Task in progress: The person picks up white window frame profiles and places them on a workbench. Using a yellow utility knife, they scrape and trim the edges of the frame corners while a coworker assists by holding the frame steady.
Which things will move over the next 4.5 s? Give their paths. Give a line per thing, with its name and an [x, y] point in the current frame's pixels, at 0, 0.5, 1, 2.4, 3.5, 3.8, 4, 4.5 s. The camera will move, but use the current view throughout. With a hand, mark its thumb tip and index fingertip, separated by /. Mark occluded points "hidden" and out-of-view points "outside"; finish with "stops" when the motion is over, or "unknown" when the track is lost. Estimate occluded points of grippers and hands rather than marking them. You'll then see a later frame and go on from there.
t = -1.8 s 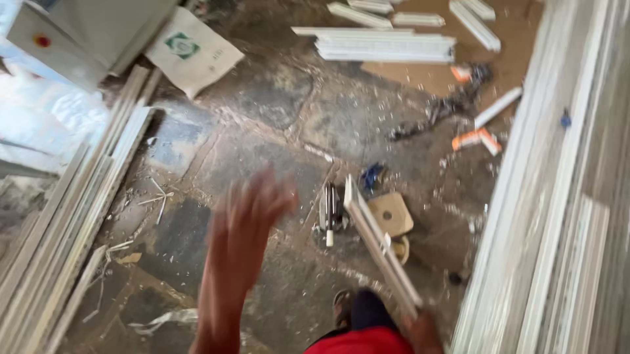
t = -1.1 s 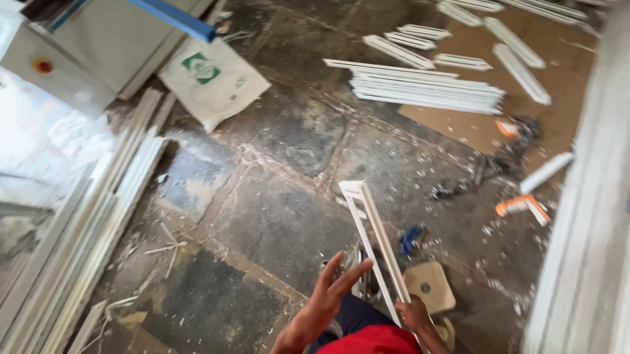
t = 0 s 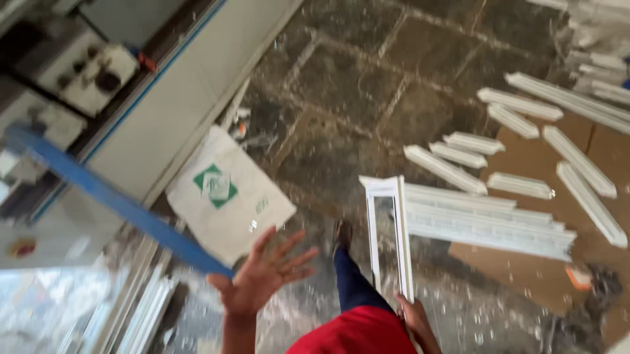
white rectangular window frame: [390, 251] [410, 71] outside outside outside outside stops
left hand: [201, 264]/[268, 214] [265, 37]/[295, 35] outside outside outside outside outside outside
right hand: [393, 288]/[398, 306] [404, 96]/[405, 110] outside outside outside outside outside outside

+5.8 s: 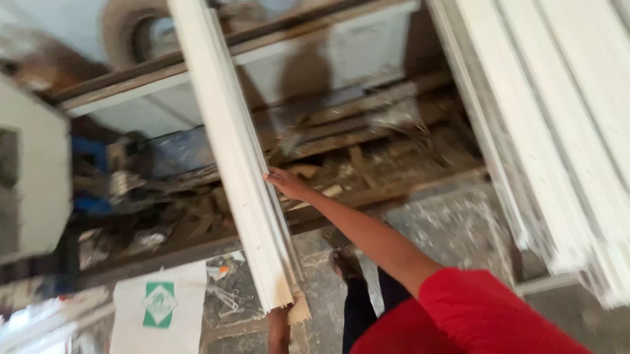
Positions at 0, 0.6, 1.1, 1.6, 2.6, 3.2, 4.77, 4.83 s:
white rectangular window frame: [551, 285] [551, 285] [551, 285] [551, 285] [551, 285] outside [557, 248] [500, 219]
bundle of white PVC profiles: [512, 128] [495, 125] [461, 101] [424, 129] [392, 134] [363, 90] [424, 118] [424, 118]
left hand: [293, 296]/[291, 294] [354, 292]/[355, 292] [541, 212]/[538, 205] [447, 213]/[463, 209] [426, 215]/[440, 218] [429, 245]/[433, 249] [322, 248]/[310, 236] [271, 241]/[257, 236]
right hand: [257, 173]/[265, 161] [581, 253]/[623, 241] [553, 237]/[599, 217] [508, 150]/[498, 144] [437, 121]/[420, 116] outside outside outside

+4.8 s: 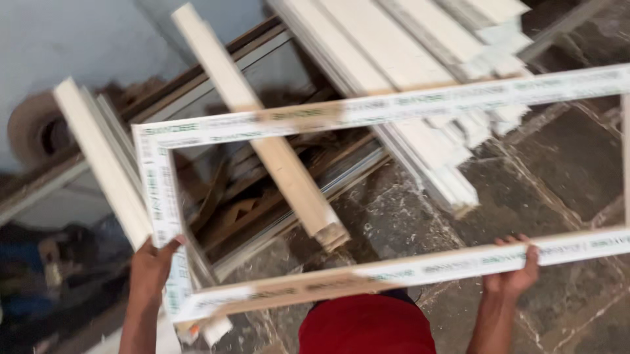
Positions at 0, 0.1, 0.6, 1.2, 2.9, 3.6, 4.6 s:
white rectangular window frame: [399, 192] [359, 185] [271, 166] [248, 161] stops
left hand: [180, 242]/[176, 238] [144, 251]/[139, 253] [131, 249]/[114, 264] [239, 201]/[220, 192] [516, 138]/[517, 144] [565, 190]/[575, 202] [426, 308]/[428, 297]
right hand: [530, 245]/[515, 236] [483, 228]/[473, 218] [348, 172]/[351, 180] [429, 272]/[427, 265] outside outside [462, 266]/[439, 267]

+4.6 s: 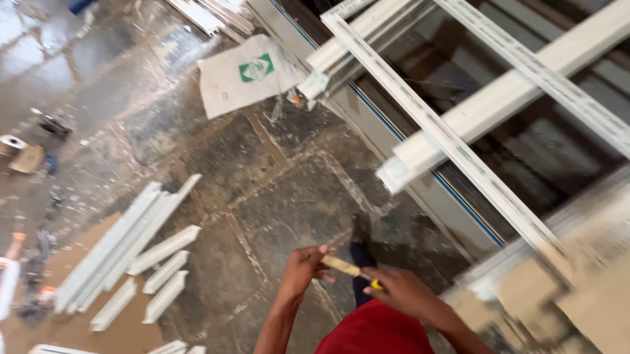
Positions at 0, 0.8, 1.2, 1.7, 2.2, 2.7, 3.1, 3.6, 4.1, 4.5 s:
white rectangular window frame: [502, 123] [502, 123] [449, 134] [448, 132] [449, 131] [446, 133] [442, 134] [435, 139] stops
yellow-handled chisel knife: [359, 273] [404, 20] [404, 3] [400, 0] outside [400, 1] [398, 3] outside outside outside
left hand: [324, 247]/[334, 255] outside outside/[384, 6] outside/[382, 3] outside/[382, 2] outside/[382, 5] outside/[381, 4] outside/[378, 4] stops
right hand: [366, 291]/[363, 269] [399, 35]/[413, 26] [398, 15]/[409, 6] [394, 14]/[406, 4] [393, 13]/[404, 3] [392, 15]/[404, 5] [391, 18]/[402, 8] outside [392, 11]/[402, 3] [391, 12]/[402, 2]

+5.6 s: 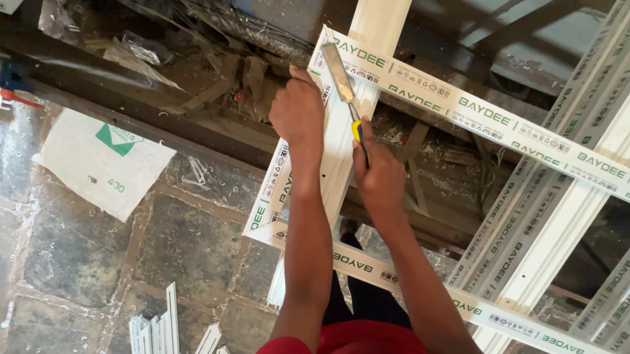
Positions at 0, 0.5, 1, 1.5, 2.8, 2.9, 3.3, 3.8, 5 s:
white rectangular window frame: [448, 199] [449, 200] [448, 205] [442, 200] [439, 199] [438, 198] [441, 203] [447, 206] [542, 247]
yellow-handled chisel knife: [352, 110] [349, 104] [337, 66] [354, 140] [357, 133] [357, 131] [346, 105] [358, 102] [581, 284]
left hand: [294, 66]/[304, 100] [292, 63]/[301, 95] [291, 64]/[300, 96] [286, 66]/[299, 98] [285, 67]/[298, 100] [286, 69]/[299, 101] [285, 67]/[299, 98] [303, 55]/[297, 65] [417, 37]/[426, 15]
right hand: [356, 145]/[365, 120] [353, 139]/[361, 113] [343, 110]/[351, 83] [361, 175]/[369, 149] [361, 165]/[370, 139] [361, 166]/[369, 138] [351, 140]/[359, 112] [367, 132]/[366, 117] [545, 304]/[533, 272]

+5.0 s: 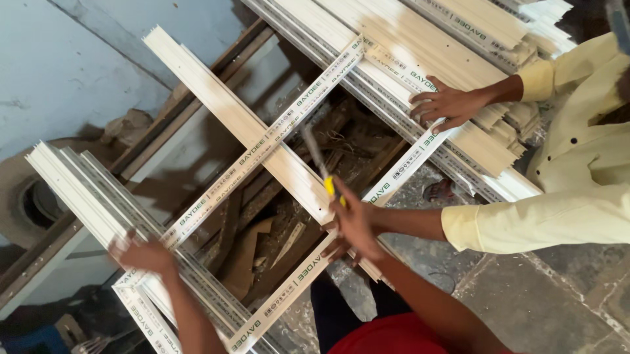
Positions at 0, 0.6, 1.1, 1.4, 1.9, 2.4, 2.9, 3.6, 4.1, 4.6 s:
white rectangular window frame: [285, 197] [289, 186] [309, 170] [314, 166] [317, 165] [317, 162] [316, 161] [320, 168] [322, 164] [323, 158]
yellow-handled chisel knife: [325, 175] [361, 102] [363, 91] [364, 93] [364, 94] [362, 92] [364, 80] [334, 52] [376, 96] [370, 92]
left hand: [144, 234]/[132, 229] [329, 104]/[319, 78] [331, 105]/[326, 86] [343, 91]/[331, 80] [341, 94]/[328, 84] [340, 94]/[327, 82] [340, 94]/[328, 84] [348, 92]/[339, 88] [344, 93]/[334, 86] [343, 95]/[333, 87]
right hand: [324, 205]/[318, 197] [359, 120]/[369, 106] [362, 112]/[371, 96] [362, 113]/[370, 99] [361, 115]/[370, 100] [359, 111]/[369, 96] [362, 100]/[370, 84] [335, 71]/[345, 54] [373, 115]/[382, 100] [367, 110]/[377, 95]

